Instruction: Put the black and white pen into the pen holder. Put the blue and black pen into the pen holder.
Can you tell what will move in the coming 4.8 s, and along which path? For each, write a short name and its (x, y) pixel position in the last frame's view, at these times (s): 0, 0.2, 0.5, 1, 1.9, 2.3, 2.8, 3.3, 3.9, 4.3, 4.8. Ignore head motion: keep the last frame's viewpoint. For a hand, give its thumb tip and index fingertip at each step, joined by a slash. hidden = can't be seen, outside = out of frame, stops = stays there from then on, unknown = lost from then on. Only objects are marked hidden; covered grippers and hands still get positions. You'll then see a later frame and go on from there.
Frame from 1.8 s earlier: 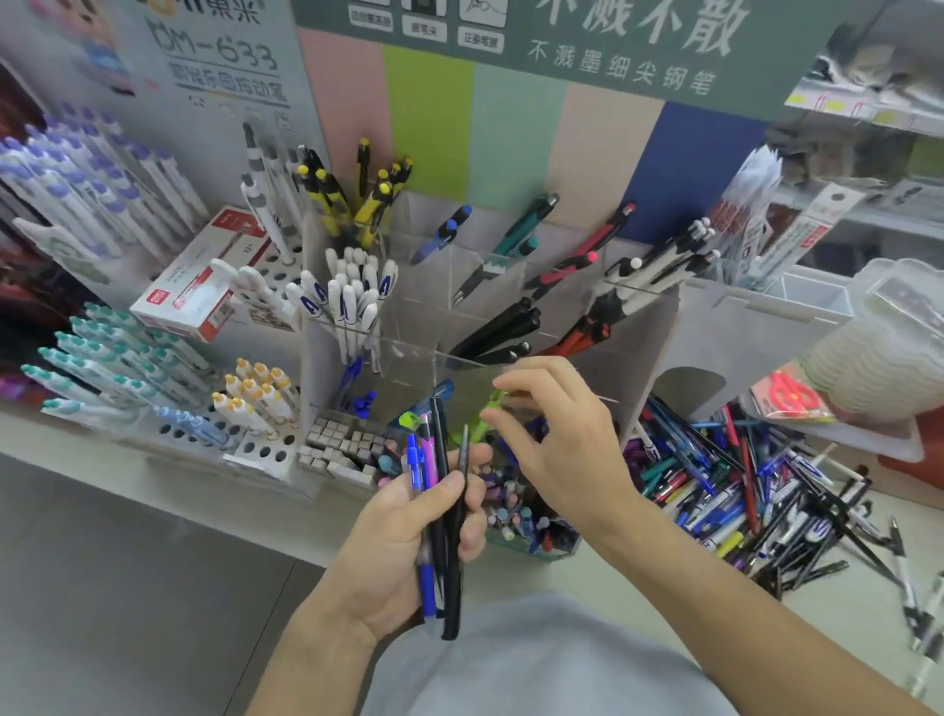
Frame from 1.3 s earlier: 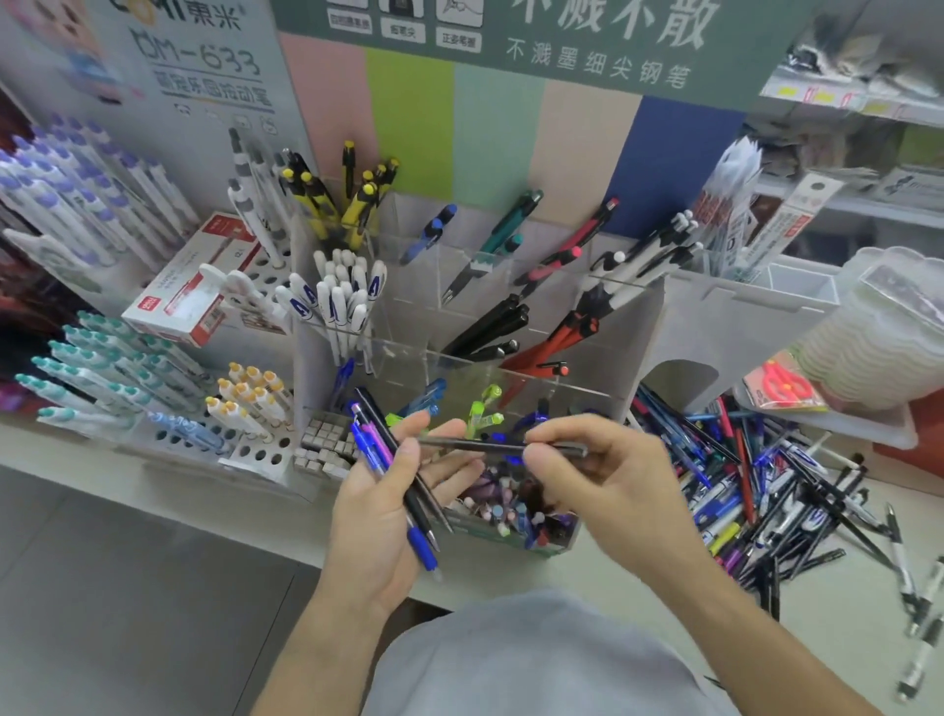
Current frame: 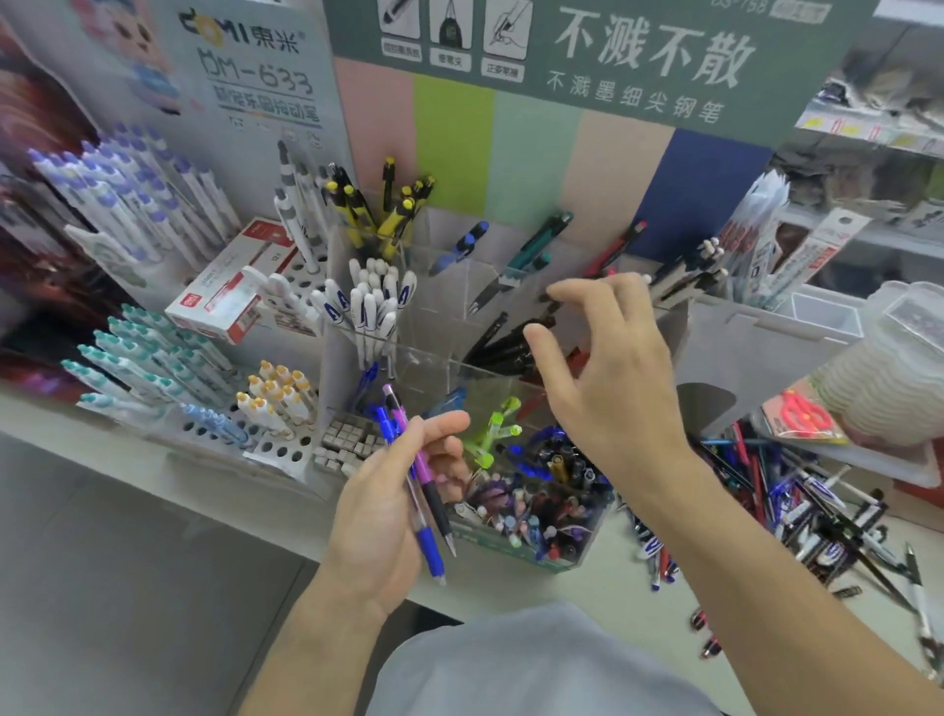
purple and black pen: (420, 469) (452, 495) (497, 448) (698, 207) (651, 361) (636, 409) stops
translucent blue pen: (411, 492) (431, 516) (451, 493) (441, 390) (465, 341) (359, 361) (383, 395) (477, 422) hidden hidden hidden
left hand: (424, 425)/(471, 423) (475, 429)/(499, 477) (487, 418)/(516, 483) (433, 364)/(463, 361) (454, 321)/(464, 274) (357, 371)/(359, 348) (388, 399)/(380, 388) (703, 515)/(713, 509) (677, 489)/(640, 448) (705, 447)/(657, 419) (697, 479)/(675, 457)
right hand: (536, 326)/(552, 300) (478, 416)/(468, 381) (505, 391)/(501, 405) (765, 171)/(803, 165) (636, 387)/(649, 375) (534, 425)/(532, 411) (696, 449)/(699, 443) (702, 581)/(739, 549) (770, 621)/(790, 617) (769, 583)/(803, 591) (778, 545)/(786, 526)

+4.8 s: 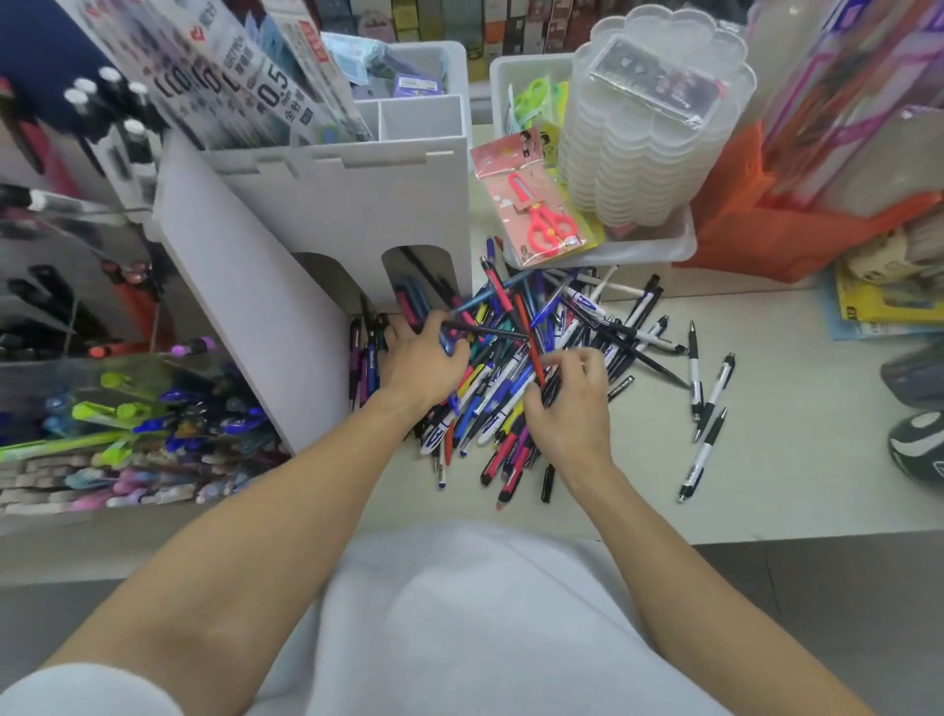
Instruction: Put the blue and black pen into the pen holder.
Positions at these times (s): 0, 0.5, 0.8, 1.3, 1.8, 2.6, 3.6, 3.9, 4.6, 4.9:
bunch of assorted pens: (465, 369) (432, 364) (432, 372) (449, 410) (449, 415) (462, 383) (585, 370) (578, 421) (545, 478) (523, 470)
white pen with blue clip: hidden hidden hidden hidden hidden hidden (510, 476) (475, 460) (500, 474) (493, 468)
left hand: (463, 343)/(447, 324) (431, 384)/(434, 357) (416, 381)/(401, 315) (422, 425)/(408, 409) (459, 444)/(434, 428) (484, 415)/(478, 389) (535, 463)/(530, 426) (482, 413)/(494, 398) (513, 434)/(517, 444) (506, 424)/(512, 440)
right hand: (533, 383)/(541, 361) (446, 363)/(468, 331) (456, 363)/(463, 378) (496, 424)/(516, 448) (462, 428)/(489, 447) (488, 374)/(495, 419) (598, 315)/(614, 312) (575, 376)/(597, 356) (514, 471)/(515, 456) (504, 455)/(498, 448)

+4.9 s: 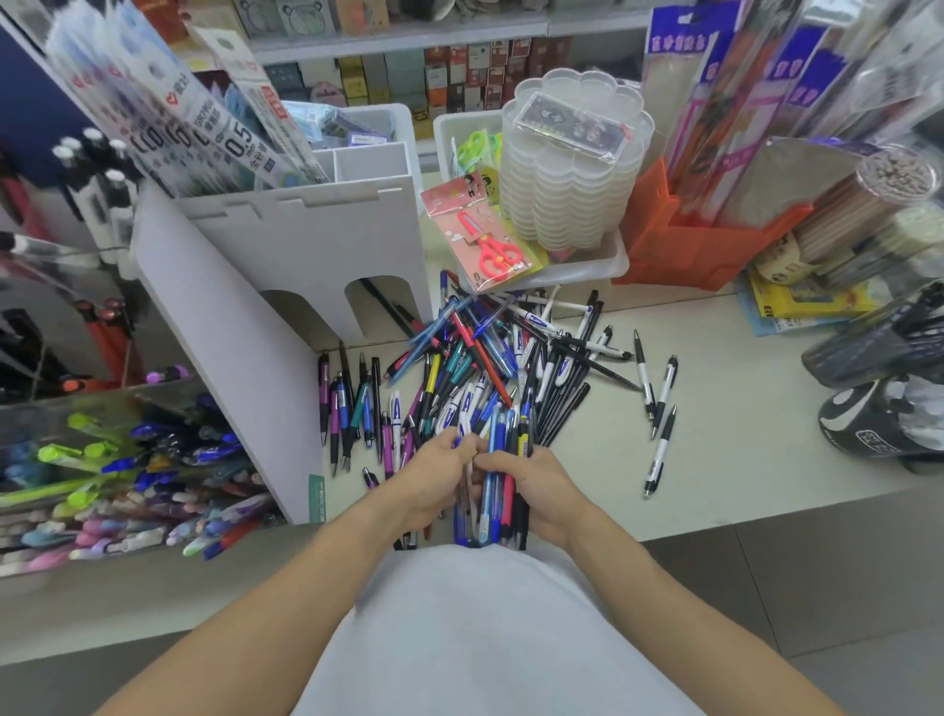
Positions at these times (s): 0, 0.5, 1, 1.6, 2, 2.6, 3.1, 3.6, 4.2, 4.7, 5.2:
bunch of assorted pens: (496, 480) (486, 477) (452, 445) (427, 473) (407, 478) (350, 510) (327, 548) (336, 547) (345, 545) (325, 523) (286, 479)
pair of translucent blue pens: hidden hidden hidden hidden hidden hidden hidden (348, 498) (350, 454) (423, 382) (347, 434)
pair of light blue pens: hidden hidden (435, 394) (398, 436) (372, 439) (327, 465) (303, 486) (314, 485) (328, 477) (291, 466) (213, 428)
white pen with blue clip: (466, 480) hidden hidden hidden hidden hidden hidden hidden hidden hidden (258, 399)
left hand: (475, 436)/(482, 451) (518, 462)/(520, 457) (494, 429)/(492, 424) (460, 482)/(463, 461) (446, 483)/(444, 451) (383, 531)/(377, 484) (365, 548)/(372, 513) (378, 558)/(387, 521) (377, 561)/(385, 534) (372, 539)/(374, 501) (318, 447)/(336, 435)
right hand: (476, 465)/(469, 460) (461, 485)/(462, 485) (515, 372)/(515, 336) (464, 407)/(467, 393) (412, 408)/(417, 381) (314, 464)/(310, 436) (304, 459)/(312, 441) (315, 422)/(305, 422) (332, 406)/(350, 412) (471, 347)/(472, 356) (404, 451)/(401, 468)

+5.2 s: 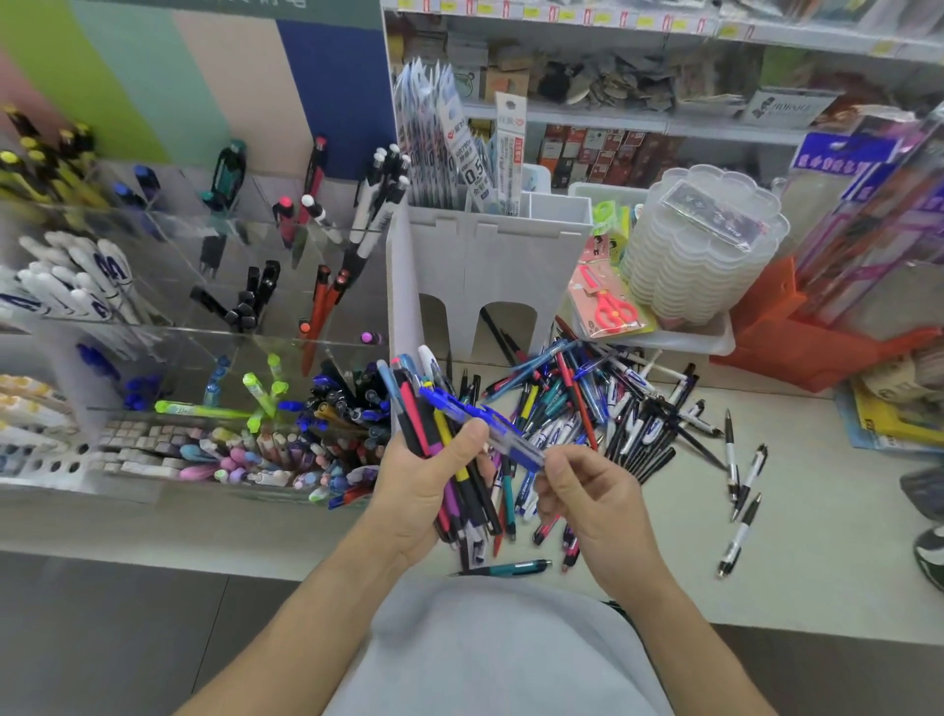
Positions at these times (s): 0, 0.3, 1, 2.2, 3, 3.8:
bunch of assorted pens: (438, 450) (425, 452) (296, 476) (17, 516) (137, 507) (270, 508)
pair of translucent blue pens: (484, 428) (476, 438) (373, 492) hidden (126, 366) (126, 366)
pair of light blue pens: (392, 391) (377, 392) (264, 409) outside (76, 434) (258, 411)
white pen with blue clip: (432, 376) (422, 378) (318, 408) outside (147, 496) hidden
left hand: (481, 428)/(478, 426) (474, 442)/(468, 436) (357, 498)/(344, 474) (7, 476)/(107, 451) (164, 478)/(200, 463) (314, 475)/(330, 466)
right hand: (546, 453)/(533, 469) (490, 493)/(493, 501) (353, 438)/(346, 432) (109, 388)/(86, 364) (136, 436)/(149, 406) (271, 387)/(250, 397)

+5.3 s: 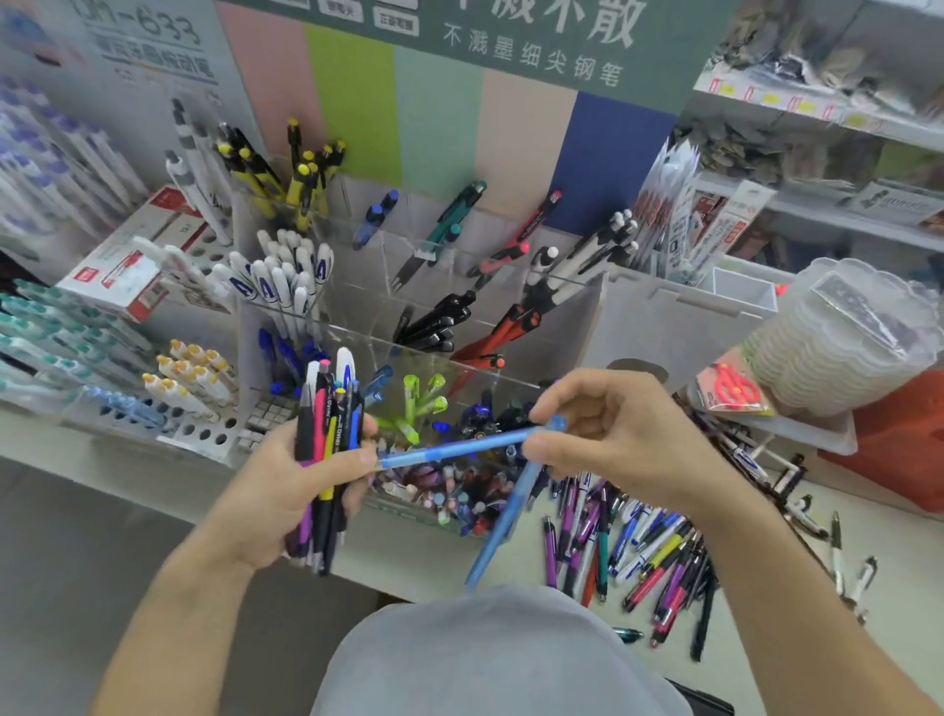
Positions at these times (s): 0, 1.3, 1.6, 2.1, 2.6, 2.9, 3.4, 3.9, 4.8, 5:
bunch of assorted pens: (325, 458) (272, 462) (296, 436) (304, 441) (303, 447) (311, 464) (497, 558) (545, 578) (527, 578) (514, 558)
pair of light blue pens: (494, 465) (344, 370) (349, 378) (376, 384) (363, 386) (360, 393) stops
teal and black pen: hidden hidden hidden hidden hidden hidden (524, 554) (583, 586) (567, 566) (571, 531)
blue and black pen: hidden hidden hidden hidden hidden hidden (539, 533) (588, 577) (572, 575) (577, 544)
white pen with blue clip: (345, 384) (237, 400) (269, 381) (274, 384) (274, 387) (288, 382) (523, 457) (570, 477) (564, 482) (560, 469)
left hand: (379, 464)/(376, 436) (315, 418)/(298, 412) (344, 405)/(326, 401) (348, 404)/(338, 404) (353, 402)/(346, 421) (345, 421)/(354, 423) (526, 483)/(579, 535) (578, 531)/(611, 555) (565, 589)/(591, 566) (564, 563)/(592, 548)
right hand: (529, 446)/(533, 417) (365, 392)/(348, 378) (376, 403)/(356, 393) (405, 419)/(391, 399) (352, 384)/(357, 347) (367, 421)/(366, 400) (518, 532)/(514, 450) (571, 544)/(580, 470) (560, 520)/(557, 487) (575, 506)/(581, 479)

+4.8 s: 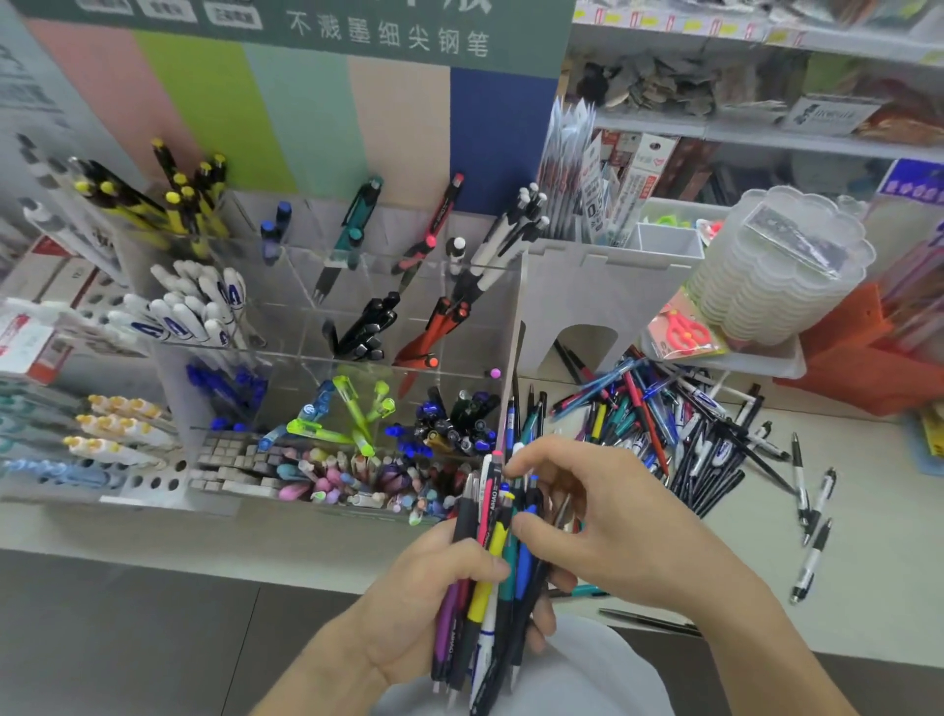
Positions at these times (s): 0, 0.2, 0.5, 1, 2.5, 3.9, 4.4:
bunch of assorted pens: (487, 576) (471, 559) (454, 540) (399, 438) (227, 365) (343, 506) (394, 542)
teal and black pen: (509, 568) (514, 535) (535, 476) (497, 436) (325, 241) stops
blue and black pen: (524, 568) (525, 538) (551, 472) (504, 426) (219, 115) (237, 217) (237, 217)
white pen with blue clip: (512, 472) (505, 461) (485, 457) (428, 380) (217, 288) (369, 435) (429, 468)
left hand: (520, 582)/(550, 548) (517, 556)/(548, 532) (508, 536)/(502, 530) (465, 481)/(450, 435) (280, 342)/(272, 340) (397, 453)/(409, 482) (444, 511)/(472, 516)
right hand: (513, 511)/(504, 480) (524, 496)/(524, 470) (578, 435)/(573, 424) (496, 394)/(505, 389) (221, 73)/(245, 59) (362, 420)/(362, 357) (421, 476)/(440, 461)

